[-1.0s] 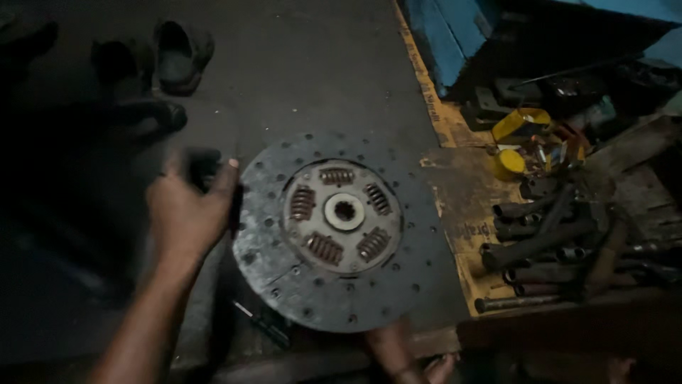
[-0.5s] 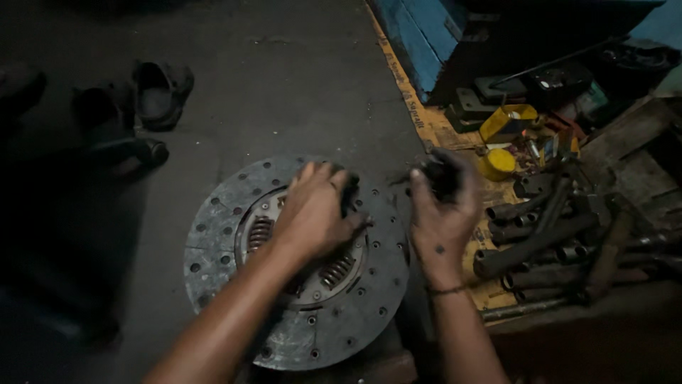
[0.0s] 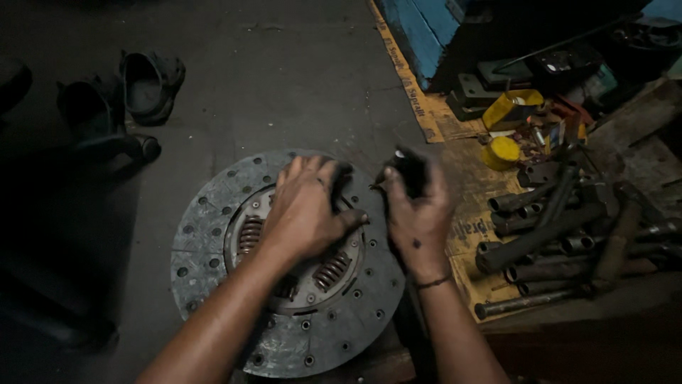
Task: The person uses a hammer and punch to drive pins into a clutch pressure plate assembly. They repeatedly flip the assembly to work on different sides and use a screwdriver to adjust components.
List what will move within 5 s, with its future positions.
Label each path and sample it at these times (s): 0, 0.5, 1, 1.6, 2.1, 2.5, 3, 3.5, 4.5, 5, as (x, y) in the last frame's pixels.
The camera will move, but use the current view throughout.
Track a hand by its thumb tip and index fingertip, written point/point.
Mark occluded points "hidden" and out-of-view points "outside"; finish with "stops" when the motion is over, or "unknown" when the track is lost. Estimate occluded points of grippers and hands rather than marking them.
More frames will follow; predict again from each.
dark steel punch: (406, 166) (384, 172) (359, 152) (351, 156) (356, 155) (358, 159) (352, 154) (364, 164) (354, 153) (356, 156)
wooden-handled hammer: hidden hidden hidden hidden (382, 317) (424, 282) (445, 234) (466, 220) (460, 243) (464, 241)
left hand: (358, 217)/(340, 167) (379, 178)/(373, 152) (371, 161)/(354, 137) (363, 173)/(339, 136) (368, 170)/(350, 138) (370, 169)/(349, 138) (364, 166)/(345, 138) (372, 175)/(359, 146) (362, 168)/(351, 146) (366, 168)/(351, 146)
right hand: (389, 170)/(399, 153) (399, 172)/(398, 162) (396, 194)/(399, 190) (402, 225)/(408, 216) (331, 332)/(330, 305) (400, 270)/(407, 259) (443, 225)/(443, 222) (451, 227)/(453, 218) (445, 249)/(468, 229) (457, 245)/(477, 232)

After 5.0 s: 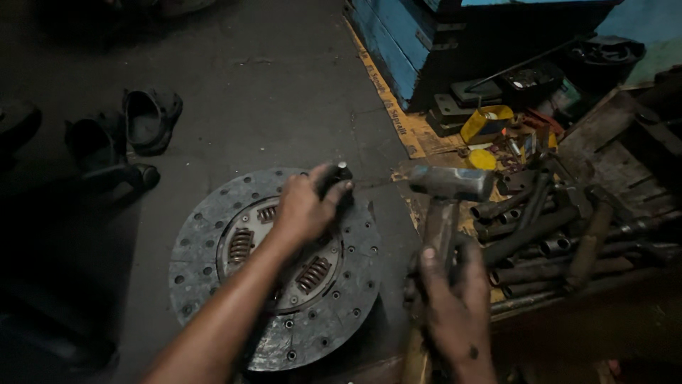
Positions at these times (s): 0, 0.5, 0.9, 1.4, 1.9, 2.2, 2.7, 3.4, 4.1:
dark steel punch: (338, 175) (347, 179) (350, 183) (366, 200) (366, 200) (343, 175) (331, 166) (354, 184) (331, 165)
wooden-handled hammer: (438, 247) (432, 252) (426, 251) (449, 253) (441, 251) (425, 238) (436, 252) (417, 227) (427, 232)
left hand: (347, 185)/(333, 166) (353, 191)/(345, 172) (354, 191)/(349, 170) (357, 210)/(367, 183) (352, 213)/(365, 183) (347, 185)/(339, 166) (340, 173)/(322, 155) (352, 192)/(352, 175) (338, 172)/(323, 156)
right hand: (429, 250)/(451, 239) (429, 263)/(437, 237) (424, 259)/(423, 244) (436, 260)/(449, 228) (427, 253)/(436, 230) (428, 248)/(430, 238) (445, 243)/(436, 243) (410, 231)/(422, 216) (430, 231)/(432, 223)

